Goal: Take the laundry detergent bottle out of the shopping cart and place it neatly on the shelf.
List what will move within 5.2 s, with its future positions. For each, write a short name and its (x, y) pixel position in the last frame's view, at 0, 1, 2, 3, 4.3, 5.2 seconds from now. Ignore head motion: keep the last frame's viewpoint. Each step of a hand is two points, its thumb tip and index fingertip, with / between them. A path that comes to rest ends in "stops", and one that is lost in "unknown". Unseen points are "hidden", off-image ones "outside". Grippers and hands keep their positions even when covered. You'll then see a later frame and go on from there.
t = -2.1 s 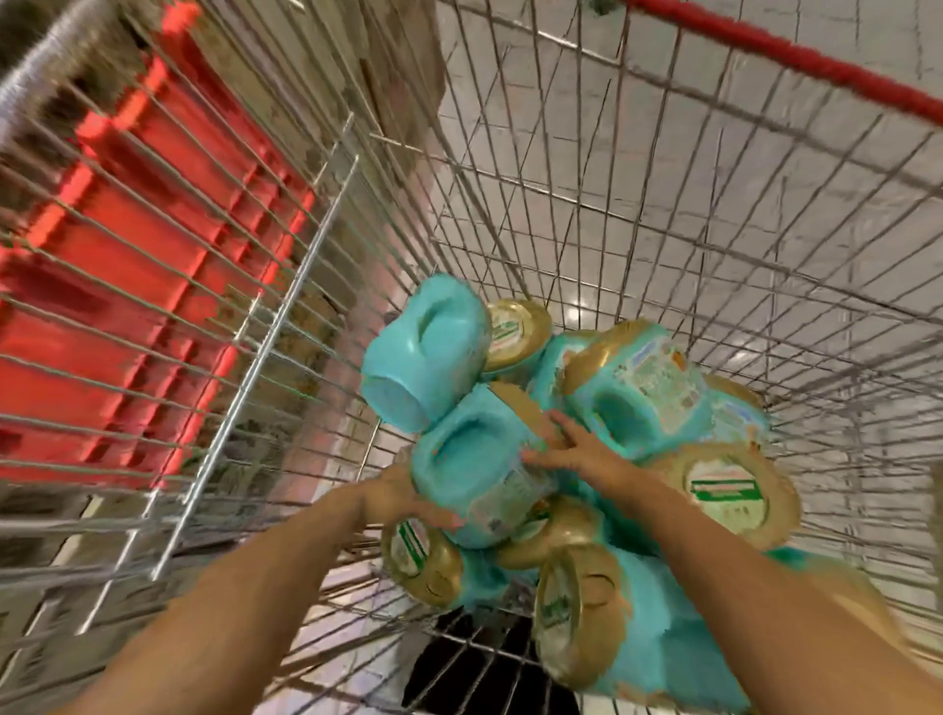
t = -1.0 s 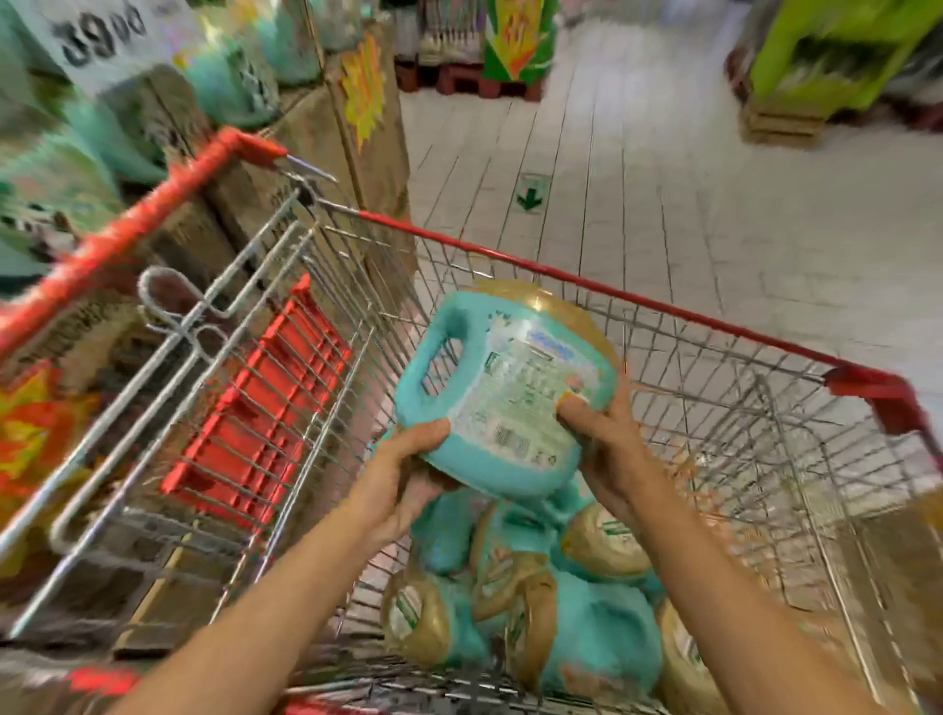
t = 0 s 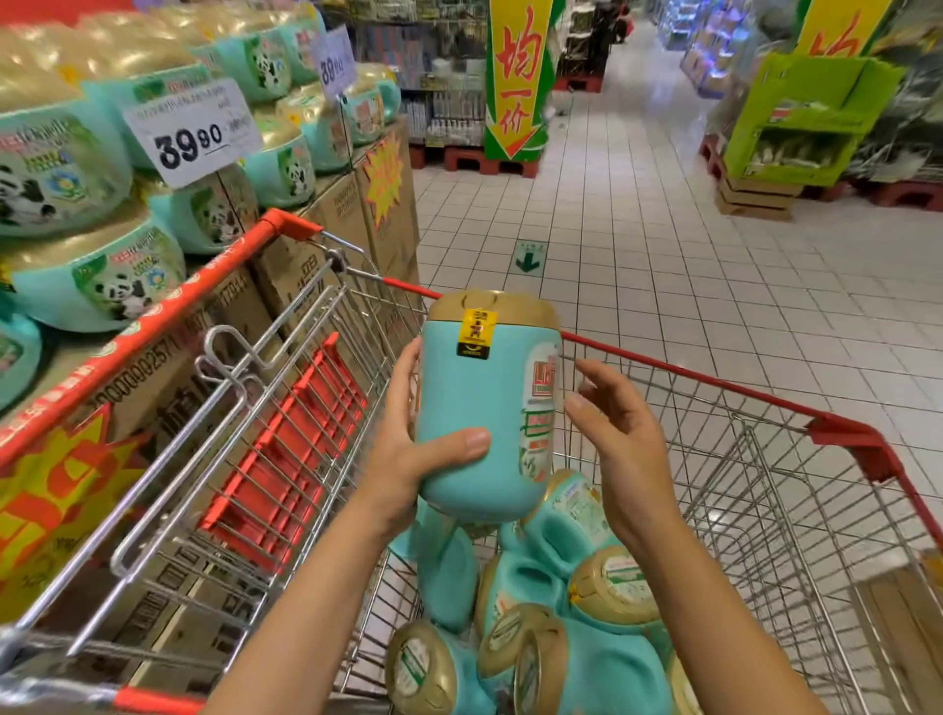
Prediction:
teal detergent bottle with gold lid: (489, 405) (327, 489) hidden hidden hidden hidden
left hand: (487, 449)/(440, 346) (240, 505)/(213, 453) unknown
right hand: (563, 399)/(575, 360) (383, 438)/(390, 386) unknown

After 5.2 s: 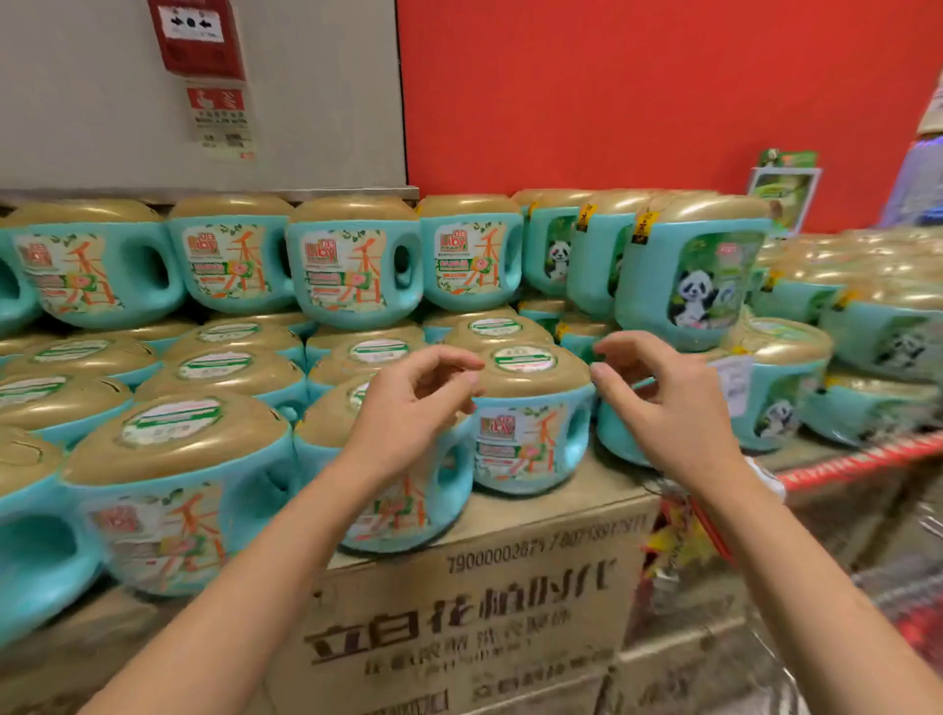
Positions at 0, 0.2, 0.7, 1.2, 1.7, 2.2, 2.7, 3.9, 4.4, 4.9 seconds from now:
left hand: (478, 385)/(490, 377) (630, 533)/(650, 526) outside outside outside outside outside outside outside outside
right hand: (602, 379)/(601, 367) (779, 559)/(777, 544) outside outside outside outside outside outside outside outside

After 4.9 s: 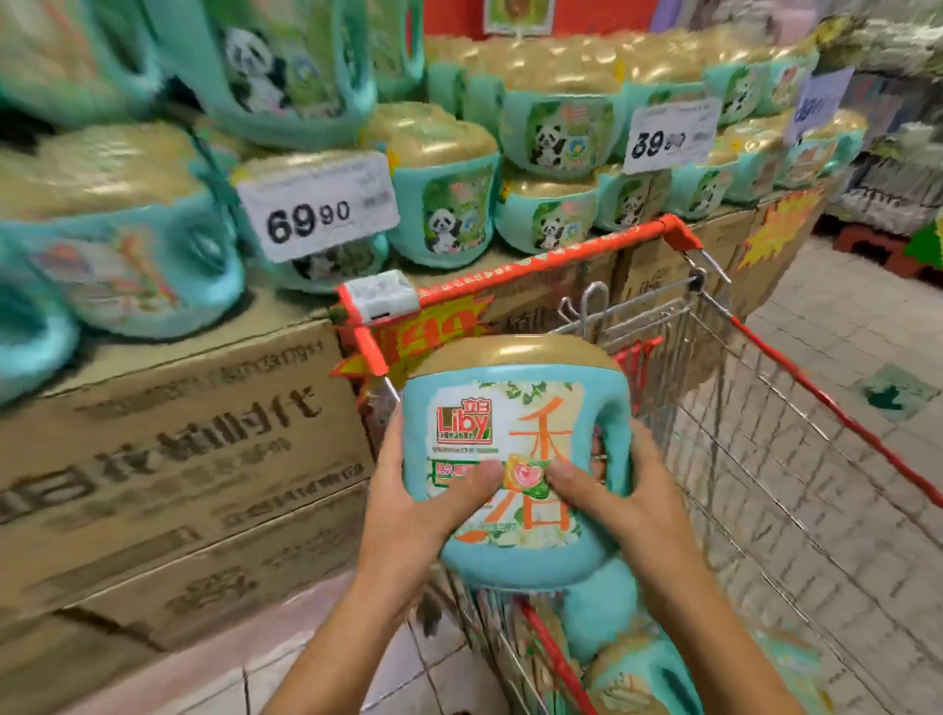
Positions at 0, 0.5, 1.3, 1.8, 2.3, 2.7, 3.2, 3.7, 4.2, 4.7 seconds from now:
teal detergent bottle with gold lid: (516, 460) (15, 526) outside outside outside outside outside outside outside outside
left hand: (501, 482)/(459, 401) outside outside outside outside outside outside outside outside outside
right hand: (548, 482)/(576, 418) outside/(49, 426) outside outside outside outside outside outside outside outside

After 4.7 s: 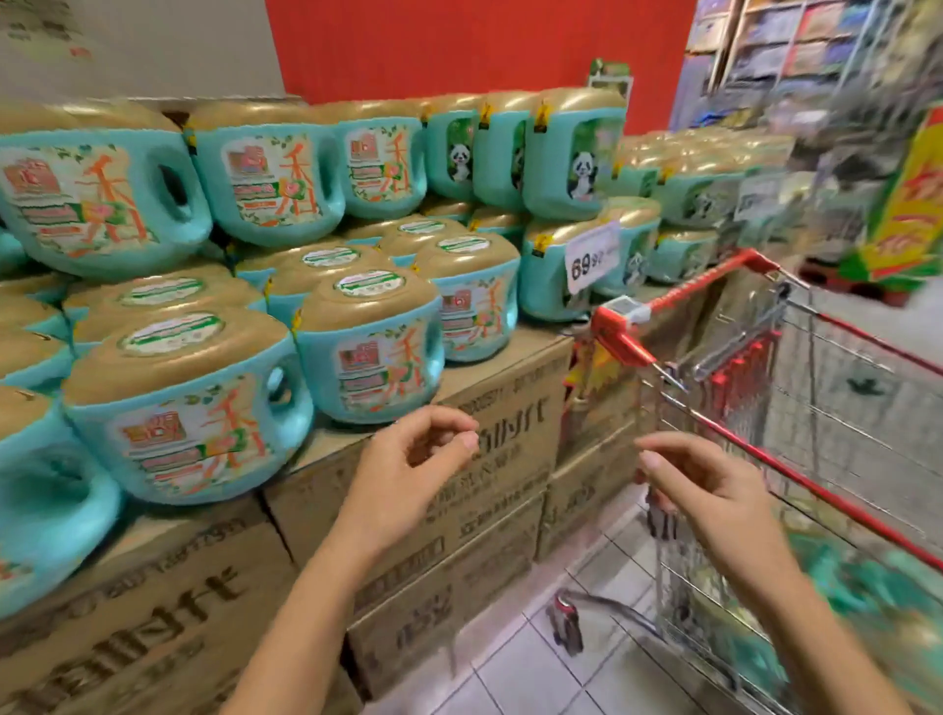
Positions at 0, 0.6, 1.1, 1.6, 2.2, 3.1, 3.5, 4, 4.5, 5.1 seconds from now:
teal detergent bottle with gold lid: hidden (919, 587) (919, 587) (919, 587) (926, 588) outside outside outside outside outside
left hand: (483, 451)/(491, 446) (854, 506)/(872, 501) outside (873, 523)/(868, 528) (899, 557)/(883, 573) outside/(902, 415) outside outside outside (924, 363)/(874, 360)
right hand: (647, 474)/(639, 464) outside outside outside outside outside outside outside outside outside

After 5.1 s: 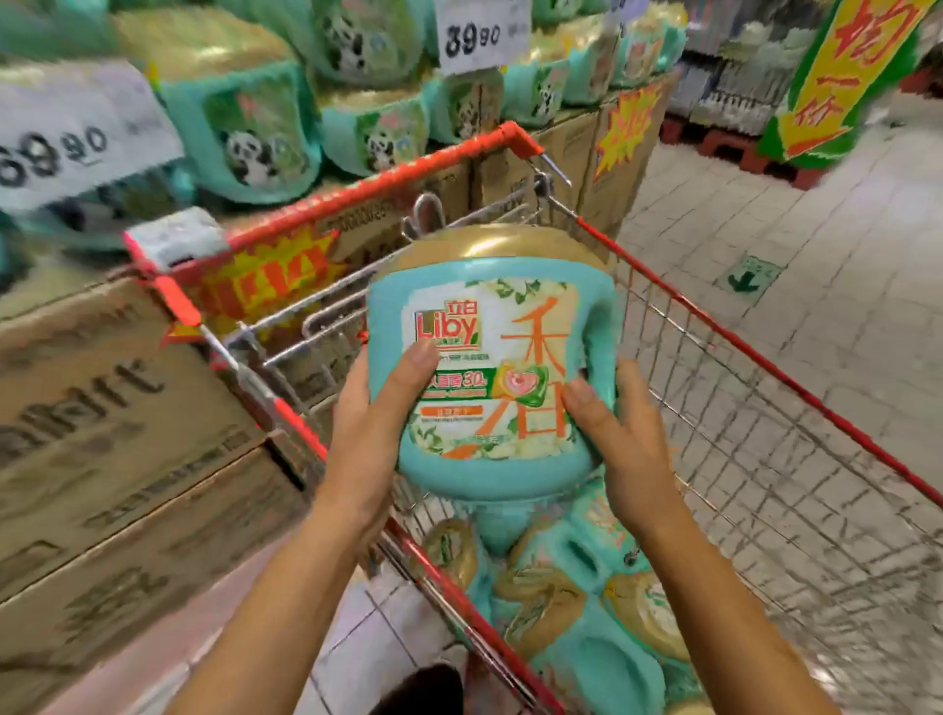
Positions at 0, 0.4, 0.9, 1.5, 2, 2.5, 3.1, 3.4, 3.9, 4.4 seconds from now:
teal detergent bottle with gold lid: (492, 363) outside hidden hidden hidden hidden hidden hidden hidden hidden
left hand: (430, 354)/(436, 330) outside unknown
right hand: (566, 386)/(565, 355) (142, 521)/(177, 450) unknown

